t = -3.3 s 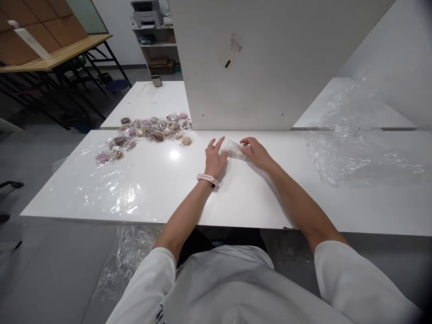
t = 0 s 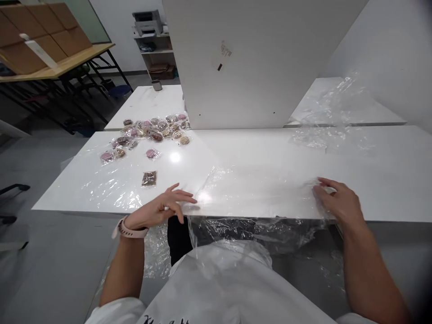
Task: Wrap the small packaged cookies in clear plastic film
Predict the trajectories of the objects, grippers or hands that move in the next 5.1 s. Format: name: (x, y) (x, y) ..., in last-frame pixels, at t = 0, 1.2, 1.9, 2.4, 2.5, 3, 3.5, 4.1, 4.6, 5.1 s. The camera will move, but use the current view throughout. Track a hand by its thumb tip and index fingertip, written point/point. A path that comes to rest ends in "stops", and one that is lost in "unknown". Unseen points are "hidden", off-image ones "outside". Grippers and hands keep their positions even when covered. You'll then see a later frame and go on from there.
clear plastic film sheet: (253, 202) (242, 181) (238, 178) (244, 176) (246, 175) (247, 176) (251, 178) (257, 176) (251, 166) (251, 169)
square brown packaged cookie: (149, 178) (157, 161) (174, 150) (226, 181) (242, 191) (243, 193) (263, 200) (265, 191) (265, 191) (262, 186)
round pink packaged cookie: hidden (150, 155) hidden hidden hidden (238, 185) (239, 185) (239, 189) (239, 189) (240, 185)
left hand: (182, 207)/(182, 222) (160, 165)/(160, 156) (178, 157)/(176, 147) (241, 196)/(248, 189) (238, 205)/(244, 183) (239, 220)/(242, 194) (249, 200)/(259, 197) (222, 216)/(227, 205) (214, 172)/(216, 172) (238, 188)/(237, 182)

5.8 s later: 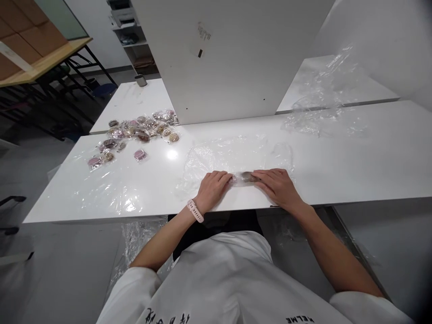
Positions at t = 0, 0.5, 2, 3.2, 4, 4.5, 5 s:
clear plastic film sheet: (236, 164) (238, 162) (244, 163) (239, 159) (238, 162) (230, 158) (320, 64)
square brown packaged cookie: (247, 176) (245, 169) (248, 166) hidden hidden hidden hidden
left hand: (231, 183)/(232, 178) (233, 175)/(237, 167) (242, 184)/(247, 169) (240, 181)/(247, 166) (233, 163)/(230, 161) (224, 151)/(224, 143) (221, 149)/(222, 144)
right hand: (257, 181)/(251, 175) (248, 173)/(246, 165) (260, 176)/(261, 163) (243, 177)/(236, 177) (244, 161)/(247, 168) (232, 162)/(226, 154) (279, 94)/(278, 97)

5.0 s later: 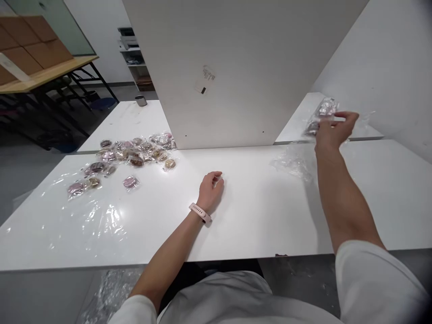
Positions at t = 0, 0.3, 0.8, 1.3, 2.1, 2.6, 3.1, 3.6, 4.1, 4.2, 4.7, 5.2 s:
clear plastic film sheet: (324, 117) (279, 140) (282, 137) hidden hidden hidden hidden hidden hidden hidden hidden hidden
clear plastic film sheet: (300, 164) (300, 164) (297, 176) (243, 210) (314, 271) (235, 249) (243, 215) (236, 206) stops
pair of golden packaged cookies: hidden hidden hidden hidden hidden hidden hidden hidden (153, 175) (142, 176) (245, 233) (244, 240)
left hand: (220, 181)/(222, 176) (219, 183)/(222, 177) (225, 189)/(227, 179) (194, 193)/(196, 190) (186, 200)/(190, 196) (183, 242)/(198, 217) (220, 182)/(213, 172) (178, 164)/(166, 150) (164, 174)/(157, 166) (156, 169)/(146, 162) (252, 241)/(251, 209) (193, 265)/(203, 236)
right hand: (281, 135)/(279, 135) (273, 125)/(275, 126) (277, 204)/(275, 193) (268, 217)/(259, 212) (392, 277)/(355, 260) (297, 231)/(287, 222) (266, 161)/(264, 157) (228, 187)/(220, 175) (227, 187)/(219, 175) (227, 187)/(219, 174) (236, 178)/(231, 166) (285, 259)/(277, 247)

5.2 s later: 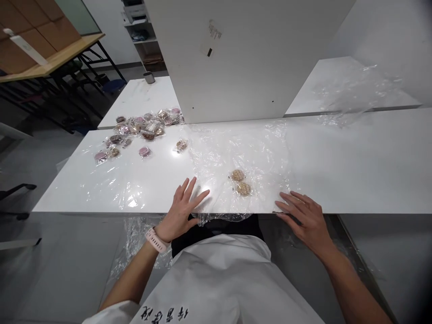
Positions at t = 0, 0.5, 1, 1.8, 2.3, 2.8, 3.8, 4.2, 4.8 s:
clear plastic film sheet: (240, 171) (243, 171) (241, 165) (240, 169) (240, 166) (241, 167) (236, 162) (237, 163) (238, 156)
pair of golden packaged cookies: (240, 182) (240, 182) (240, 182) (239, 181) (237, 171) (233, 173) hidden hidden (234, 156)
left hand: (200, 217)/(208, 193) (198, 185)/(194, 195) (211, 180)/(211, 167) (223, 178)/(229, 171) (225, 160)/(223, 160) (248, 196)/(246, 172) (234, 179)/(237, 162) (235, 177)/(240, 173) (229, 154)/(229, 154)
right hand: (281, 214)/(275, 204) (299, 191)/(298, 194) (280, 191)/(270, 182) (251, 174)/(252, 170) (246, 164)/(249, 168) (278, 179)/(281, 181) (236, 178)/(233, 180) (243, 181)/(242, 171) (240, 154)/(240, 150)

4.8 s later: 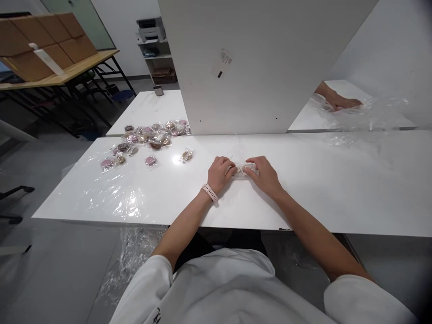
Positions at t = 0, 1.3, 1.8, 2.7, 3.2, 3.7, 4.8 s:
clear plastic film sheet: (243, 168) (319, 124) (297, 127) (297, 127) (297, 127) (297, 127) hidden
clear plastic film sheet: (361, 131) (361, 131) (361, 124) (309, 179) (263, 184) (257, 195) (266, 227)
clear plastic film sheet: hidden (366, 108) (366, 108) (341, 157) (428, 163) (418, 181) (418, 181)
left hand: (234, 166)/(235, 166) (232, 166)/(236, 163) (230, 166)/(235, 163) (244, 183)/(245, 187) (193, 178)/(192, 187) (230, 151)/(229, 154) unknown
right hand: (246, 166)/(246, 162) (328, 121)/(325, 114) (326, 132)/(329, 129) (346, 162)/(338, 158) (414, 165)/outside (287, 210)/(282, 207) (223, 141)/(223, 142)

